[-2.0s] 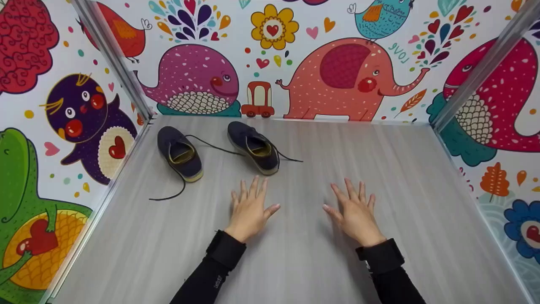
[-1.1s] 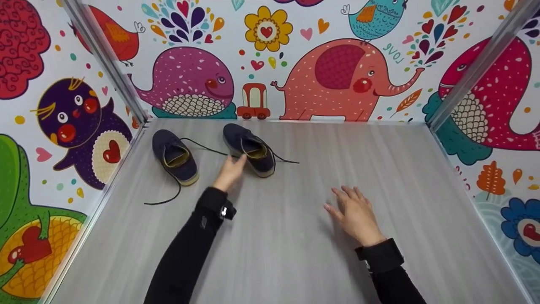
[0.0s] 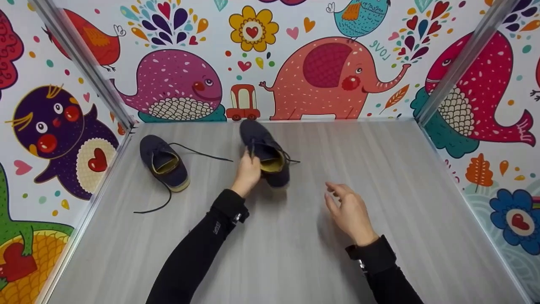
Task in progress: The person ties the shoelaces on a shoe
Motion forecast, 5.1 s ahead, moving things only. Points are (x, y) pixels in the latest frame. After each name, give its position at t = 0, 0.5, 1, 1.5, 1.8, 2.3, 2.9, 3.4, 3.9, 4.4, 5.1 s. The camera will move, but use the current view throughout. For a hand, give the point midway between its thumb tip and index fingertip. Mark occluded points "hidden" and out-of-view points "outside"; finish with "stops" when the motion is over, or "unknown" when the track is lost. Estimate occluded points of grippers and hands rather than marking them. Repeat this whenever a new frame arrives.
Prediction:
navy lace-up shoe with yellow lining: (265, 153) (306, 184) (301, 219) stops
left hand: (251, 155) (291, 184) (286, 213) (294, 213) (289, 216) (261, 218) (245, 219) (231, 217) (234, 216) (243, 193) (331, 172)
right hand: (326, 192) (334, 182) (316, 217) (314, 220) (315, 223) (330, 216) (361, 213) (376, 215) (367, 219) (362, 221) (368, 225)

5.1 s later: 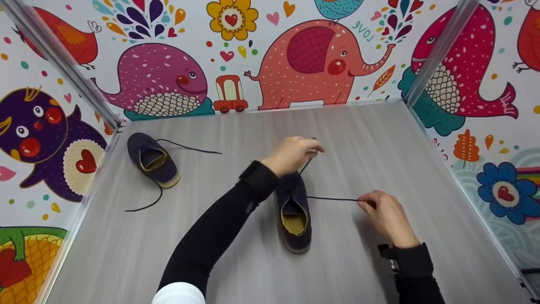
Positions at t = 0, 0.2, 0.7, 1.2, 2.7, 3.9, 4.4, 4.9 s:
left hand: (319, 157) (325, 174) (301, 176) (272, 183) (287, 184) (268, 205) (282, 198) (285, 193)
right hand: (358, 207) (359, 208) (358, 208) (357, 200) (314, 201) (365, 173) (330, 181) (296, 192)

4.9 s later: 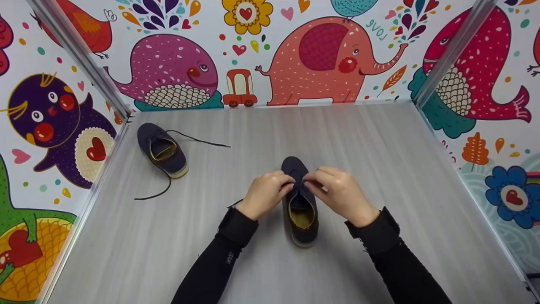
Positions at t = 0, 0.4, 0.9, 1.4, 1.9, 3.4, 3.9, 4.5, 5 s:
left hand: (293, 188) (293, 188) (294, 191) (292, 192) (283, 194) (277, 199) (269, 202) (276, 209) (275, 204)
right hand: (305, 186) (305, 190) (314, 190) (315, 192) (360, 189) (332, 196) (338, 201) (332, 206) (331, 209)

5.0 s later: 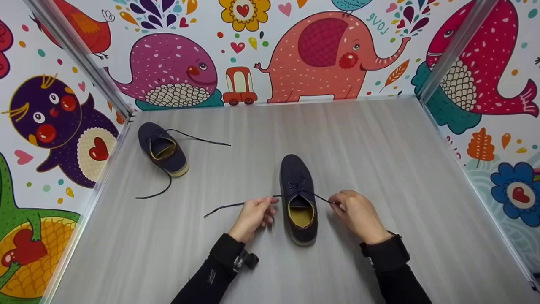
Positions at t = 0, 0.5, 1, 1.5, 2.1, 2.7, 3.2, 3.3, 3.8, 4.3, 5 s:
left hand: (274, 203) (280, 156) (283, 176) (276, 189) (274, 195) (278, 195) (281, 196) (280, 195) (280, 195) (269, 188) (277, 195)
right hand: (330, 208) (330, 209) (332, 211) (333, 205) (339, 181) (307, 151) (264, 170) (270, 174) (282, 204) (283, 196) (290, 185)

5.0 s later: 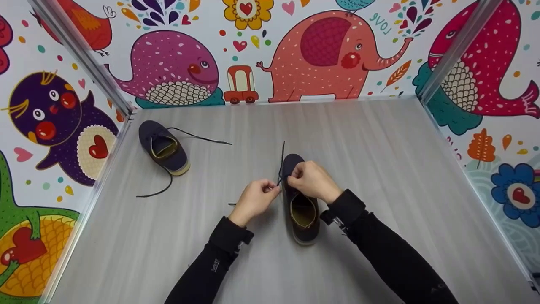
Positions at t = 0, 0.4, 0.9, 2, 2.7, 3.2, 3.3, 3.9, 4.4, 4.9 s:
left hand: (279, 194) (277, 214) (253, 223) (238, 210) (281, 202) (296, 202) (291, 199) (285, 191) (289, 196) (287, 190)

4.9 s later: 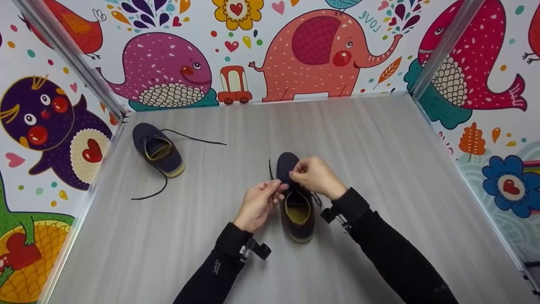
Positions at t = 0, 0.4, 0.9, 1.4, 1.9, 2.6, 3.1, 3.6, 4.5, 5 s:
left hand: (281, 187) (291, 197) (283, 190) (285, 189) (286, 190) (289, 194) (294, 200) (296, 201) (284, 184) (289, 187)
right hand: (293, 180) (291, 181) (288, 187) (300, 200) (304, 193) (291, 189) (290, 187) (288, 188) (292, 183) (292, 185)

